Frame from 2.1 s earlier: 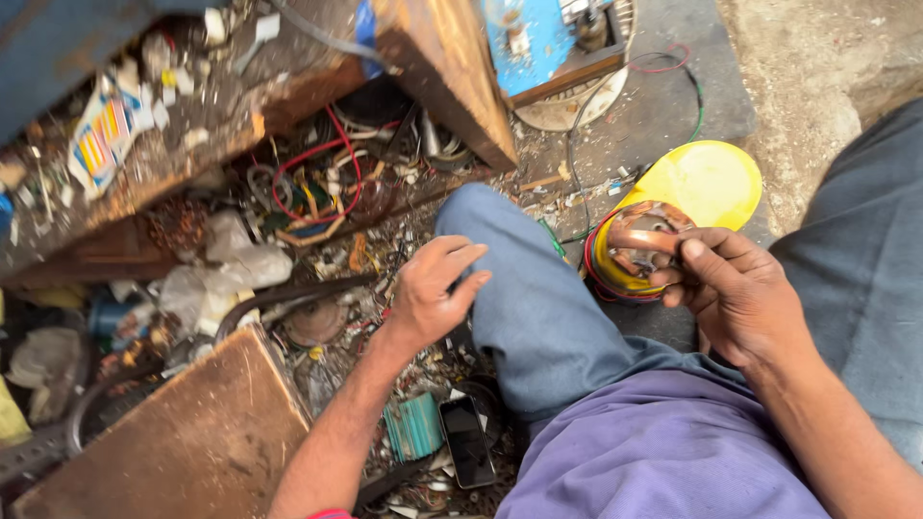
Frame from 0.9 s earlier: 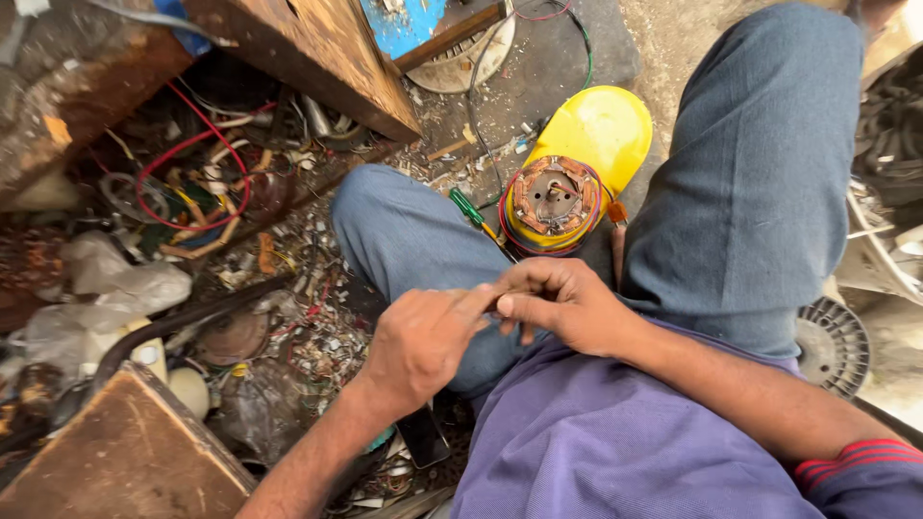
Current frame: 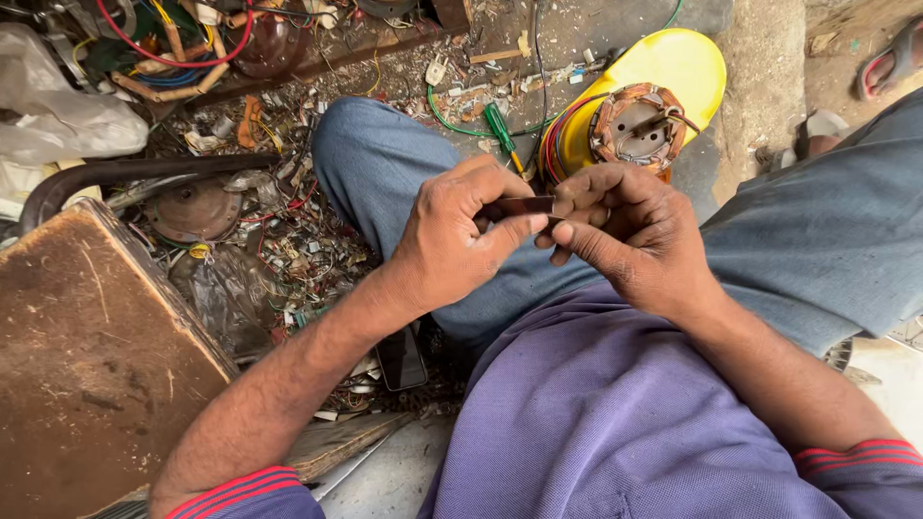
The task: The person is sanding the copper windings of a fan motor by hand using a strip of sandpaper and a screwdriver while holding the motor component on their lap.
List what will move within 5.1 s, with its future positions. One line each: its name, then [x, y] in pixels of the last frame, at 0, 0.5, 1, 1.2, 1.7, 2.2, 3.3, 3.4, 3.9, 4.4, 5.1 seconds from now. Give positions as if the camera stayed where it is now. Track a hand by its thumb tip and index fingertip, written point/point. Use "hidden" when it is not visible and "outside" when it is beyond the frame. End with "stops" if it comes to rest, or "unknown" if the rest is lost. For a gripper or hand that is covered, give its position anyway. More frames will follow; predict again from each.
dark brown sandpaper strip: [516, 208] [503, 193] [522, 222] [516, 215] [522, 219] [534, 236] [520, 214] [520, 216] [525, 219] [543, 245] [526, 226]
left hand: [535, 223]/[529, 198] [529, 212]/[521, 205] [538, 231]/[541, 204] [530, 224]/[534, 202] [546, 246]/[542, 187] [533, 239]/[543, 208] [543, 229]/[542, 201] [535, 229]/[539, 203] [545, 231]/[546, 198] [542, 240]/[556, 204] [543, 233]/[545, 207]
right hand: [565, 232]/[566, 193] [572, 233]/[568, 197] [578, 226]/[571, 201] [578, 221]/[571, 201] [579, 222]/[576, 207] [575, 216]/[553, 222] [576, 225]/[579, 203] [585, 216]/[579, 197] [587, 214]/[579, 201] [589, 220]/[578, 199] [572, 229]/[570, 207]

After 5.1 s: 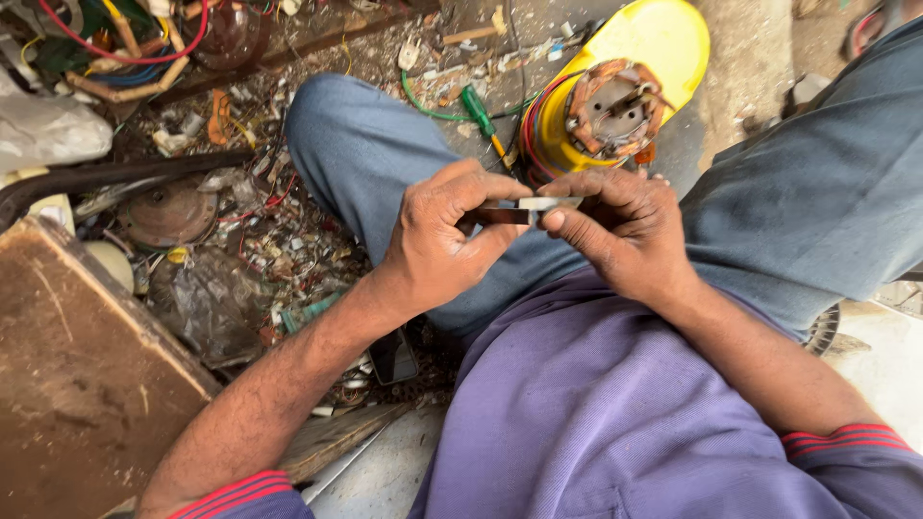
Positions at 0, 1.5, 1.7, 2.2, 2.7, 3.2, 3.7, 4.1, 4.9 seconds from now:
dark brown sandpaper strip: [500, 216] hidden hidden [496, 214] [498, 210] [487, 200] [491, 206] [506, 161] [520, 184]
brown sandpaper strip with grey backing: [548, 203] hidden hidden [559, 196] [543, 196] [540, 190] [545, 194] [573, 170] [550, 189]
right hand: [548, 217]/[546, 194] [541, 217]/[525, 203] [539, 219]/[529, 204] [560, 215]/[551, 188] [559, 209]/[552, 183] [553, 217]/[544, 177] [556, 211]/[543, 185] [591, 177]/[570, 158] [561, 199]/[544, 163]

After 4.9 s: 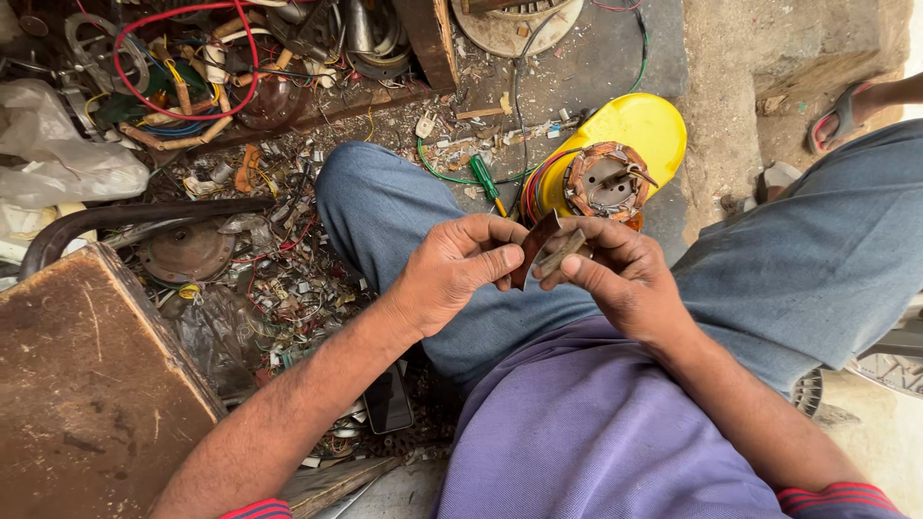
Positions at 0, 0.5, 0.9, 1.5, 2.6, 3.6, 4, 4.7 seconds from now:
dark brown sandpaper strip: [532, 247] [547, 257] [544, 252] [537, 254] [495, 243] [532, 279] [533, 257] hidden
brown sandpaper strip with grey backing: [558, 252] [582, 252] hidden hidden [548, 257] hidden hidden hidden
left hand: [517, 255]/[531, 245] [528, 266]/[538, 253] [526, 263]/[533, 248] [525, 265]/[525, 247] [489, 242]/[495, 230] [517, 275]/[529, 229] [535, 277]/[532, 214] [533, 294]/[519, 211]
right hand: [568, 261]/[553, 230] [563, 268]/[559, 234] [563, 266]/[558, 236] [551, 270]/[551, 243] [552, 272]/[543, 245] [545, 267]/[528, 245] [549, 259]/[528, 238] [521, 231]/[503, 214]

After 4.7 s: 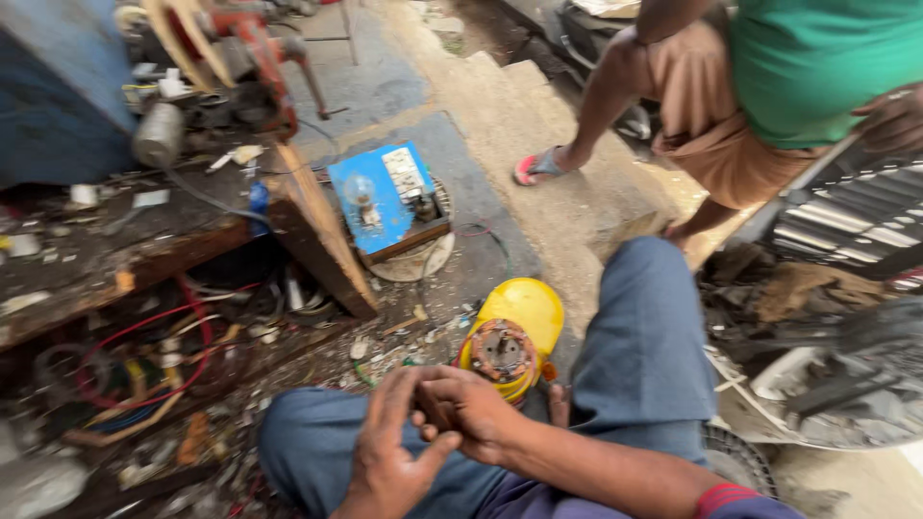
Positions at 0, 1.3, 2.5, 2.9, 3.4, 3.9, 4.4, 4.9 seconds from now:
dark brown sandpaper strip: hidden hidden [431, 391] [417, 399] [417, 406] [417, 411] [413, 397] [408, 398]
left hand: [447, 432]/[410, 368] [403, 424]/[402, 396] [437, 439]/[394, 360] [429, 434]/[401, 359] [429, 437]/[407, 363] [426, 436]/[407, 365] [429, 433]/[394, 360] [427, 434]/[387, 358]
right hand: [425, 385]/[409, 377] [425, 382]/[407, 368] [432, 379]/[413, 370] [426, 382]/[406, 373] [430, 384]/[415, 377] [427, 390]/[420, 395] [435, 379]/[423, 385] [440, 371]/[425, 373]

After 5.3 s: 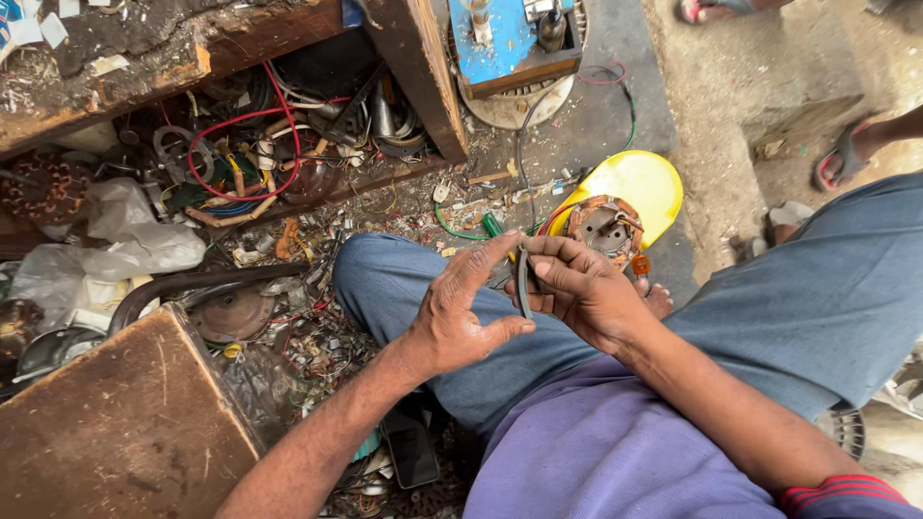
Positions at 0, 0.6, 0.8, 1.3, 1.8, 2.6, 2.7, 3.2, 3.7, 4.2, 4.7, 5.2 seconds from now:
dark brown sandpaper strip: [522, 283] [503, 285] [501, 283] [492, 285] [498, 283] [508, 278] [508, 277] [508, 279] [512, 279] [511, 282] [512, 282] [511, 290]
left hand: [529, 333]/[511, 234] [507, 315]/[497, 251] [492, 298]/[494, 267] [500, 295]/[497, 269] [487, 288]/[503, 260] [502, 290]/[507, 262] [503, 291]/[507, 263] [504, 291]/[508, 266] [505, 290]/[507, 264] [504, 291]/[510, 268] [505, 293]/[514, 274] [509, 297]/[515, 277]
right hand: [542, 263]/[522, 247] [519, 279]/[516, 255] [521, 282]/[516, 255] [525, 287]/[523, 261] [534, 291]/[522, 279] [542, 286]/[533, 272] [540, 286]/[533, 268] [535, 288]/[533, 277] [535, 289]/[532, 279] [536, 290]/[533, 284] [536, 291]/[535, 282] [531, 294]/[531, 289]

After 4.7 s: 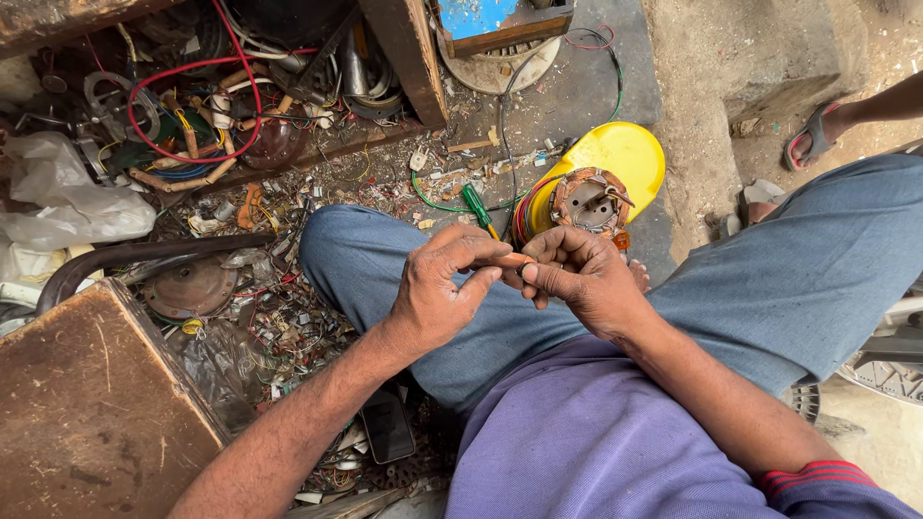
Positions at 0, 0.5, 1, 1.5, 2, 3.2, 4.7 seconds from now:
dark brown sandpaper strip: [503, 261] [503, 269] [523, 231] [517, 241] [510, 269] [477, 239] [470, 264]
left hand: [497, 272]/[506, 252] [501, 277]/[508, 256] [440, 221]/[426, 175] [451, 238]/[444, 185] [510, 284]/[523, 238] [484, 254]/[480, 240] [495, 273]/[485, 274]
right hand: [529, 270]/[527, 261] [523, 273]/[523, 268] [558, 247]/[557, 239] [552, 257]/[552, 252] [531, 275]/[532, 271] [526, 287]/[515, 251] [522, 278]/[517, 275]

